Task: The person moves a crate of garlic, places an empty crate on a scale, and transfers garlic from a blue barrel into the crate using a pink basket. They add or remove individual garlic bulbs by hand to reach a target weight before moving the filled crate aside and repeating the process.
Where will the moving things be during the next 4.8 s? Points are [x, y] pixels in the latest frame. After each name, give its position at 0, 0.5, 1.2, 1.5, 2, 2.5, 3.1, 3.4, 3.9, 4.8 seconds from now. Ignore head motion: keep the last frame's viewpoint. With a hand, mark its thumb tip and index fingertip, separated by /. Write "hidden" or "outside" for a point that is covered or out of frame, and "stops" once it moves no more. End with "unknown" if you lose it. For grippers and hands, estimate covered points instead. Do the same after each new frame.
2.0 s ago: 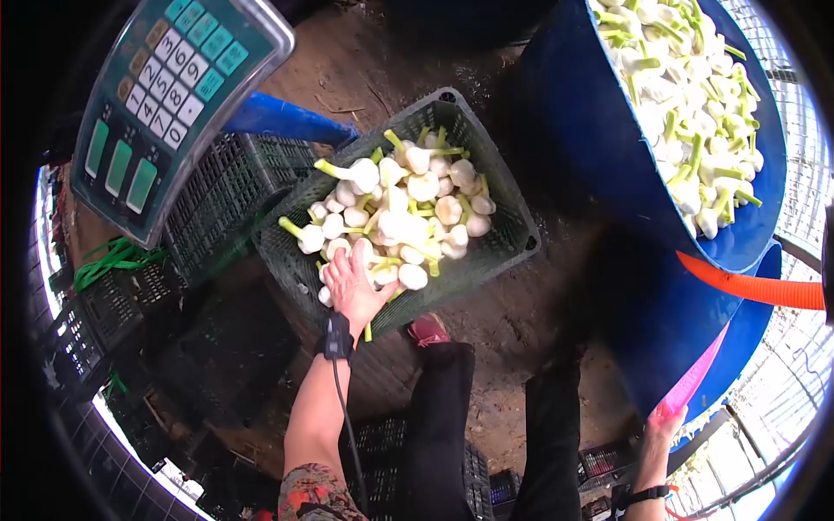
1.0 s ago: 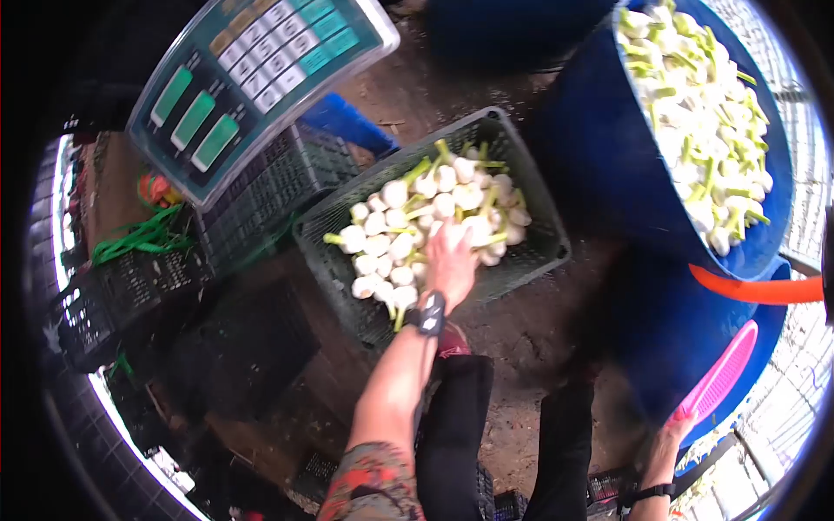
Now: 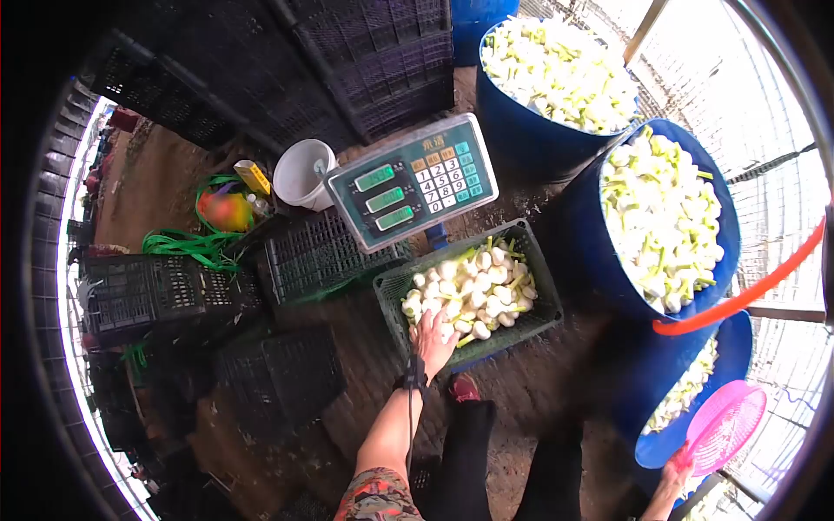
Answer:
pink plastic basket: [725, 427] [792, 211] [671, 199] [657, 207] [658, 226] [661, 226] [661, 210] [666, 215] stops
left hand: [459, 339]/[441, 310] [458, 379]/[439, 354] [630, 206]/[608, 199] [605, 190]/[581, 202] [638, 206]/[626, 208] [619, 198]/[604, 206] [617, 181]/[607, 161] [601, 202]/[590, 183] stops
right hand: [692, 453]/[688, 443] [779, 337]/[778, 309] [674, 219]/[700, 204] [669, 223]/[687, 214] [664, 237]/[672, 225] [664, 235]/[661, 237] [662, 218]/[661, 215] [657, 214]/[655, 214] [656, 219]/[653, 218] [664, 216]/[662, 213]

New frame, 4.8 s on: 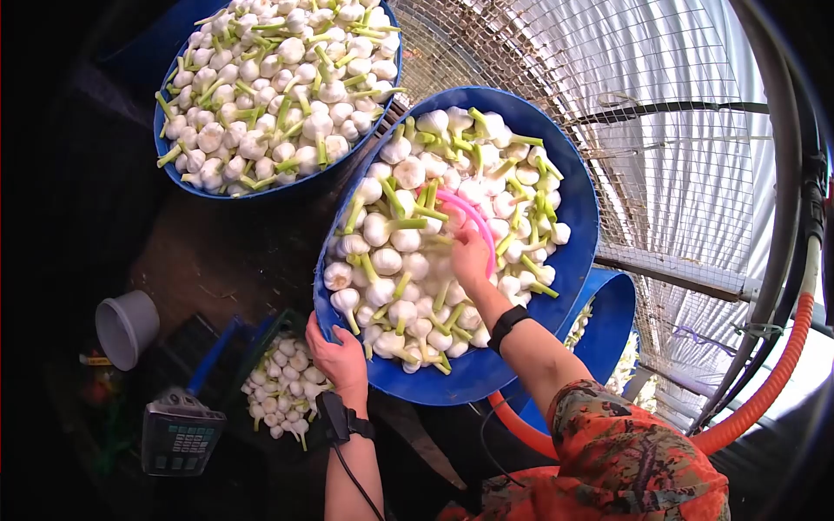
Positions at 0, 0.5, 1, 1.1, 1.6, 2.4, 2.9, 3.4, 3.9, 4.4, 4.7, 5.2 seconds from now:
pink plastic basket: [469, 232] [469, 232] [469, 232] [469, 232] [469, 232] [469, 232] [469, 232] [465, 235] [467, 232] [473, 243] [479, 241] [494, 235]
heap of garlic bulbs: hidden hidden hidden hidden hidden hidden hidden [427, 252] [429, 244] [430, 254] [439, 254] [492, 252]
right hand: [460, 242]/[458, 235] [435, 259]/[436, 251] [426, 250]/[426, 247] [428, 250]/[429, 247] [434, 248]/[430, 243] [445, 261]/[442, 260] [477, 219]/[492, 208] [471, 243]/[477, 215] [480, 248]/[477, 246] [495, 254]/[484, 241] [506, 254]/[495, 240] [549, 236]/[535, 221]

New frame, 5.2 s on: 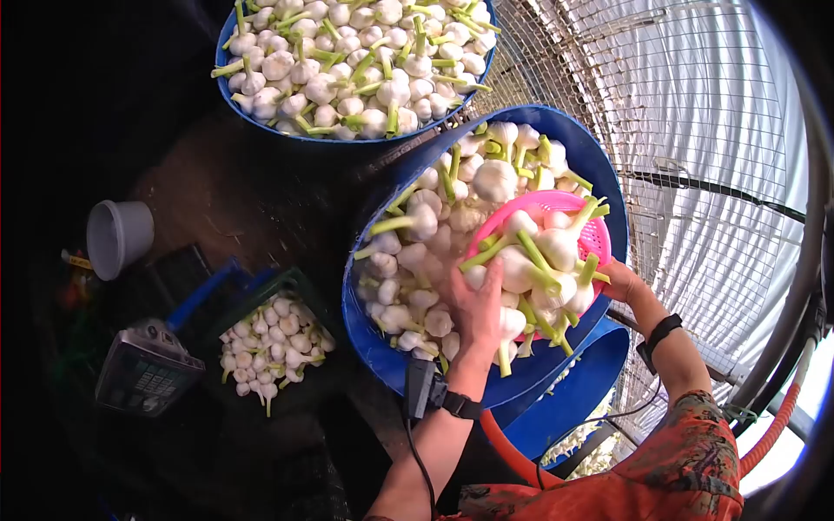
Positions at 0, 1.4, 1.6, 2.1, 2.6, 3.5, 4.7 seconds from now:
pink plastic basket: [541, 258] [276, 448] [288, 435] [288, 457] [291, 460] [308, 467] [300, 459]
heap of garlic bulbs: [534, 274] [298, 412] [297, 399] [298, 404] [308, 409] [262, 362] [262, 362]
left hand: [496, 261]/[472, 258] [226, 436]/[243, 423] [232, 436]/[253, 421] [254, 453]/[257, 450] [260, 461]/[261, 449] [271, 458]/[272, 450] [316, 498]/[310, 487]
right hand: [585, 274]/[574, 256] [311, 426]/[307, 411] [320, 398]/[323, 395] [331, 423]/[333, 421] [330, 431]/[334, 427] [340, 442]/[347, 447] [397, 234]/[404, 221]

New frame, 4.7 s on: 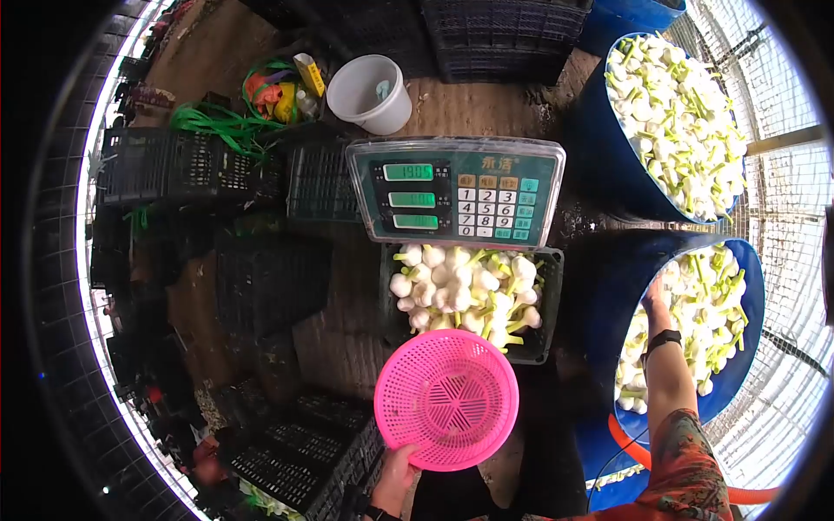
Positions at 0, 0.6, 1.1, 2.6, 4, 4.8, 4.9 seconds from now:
pink plastic basket: [446, 399] [403, 402] [371, 404] [401, 404] [644, 334] [686, 326] [686, 326]
handful of garlic bulbs: [662, 279] [664, 333] [484, 316] hidden hidden hidden hidden
left hand: [417, 445]/[416, 432] [382, 449]/[382, 435] [356, 451]/[357, 439] [380, 449]/[380, 438] [408, 431]/[419, 421] [339, 376]/[342, 368] [322, 359]/[326, 352]
right hand: [641, 278]/[646, 272] [682, 321]/[683, 313] [480, 313]/[498, 304] [650, 368]/[657, 364] [626, 402]/[633, 377] [553, 397]/[552, 392] [550, 400]/[549, 395]

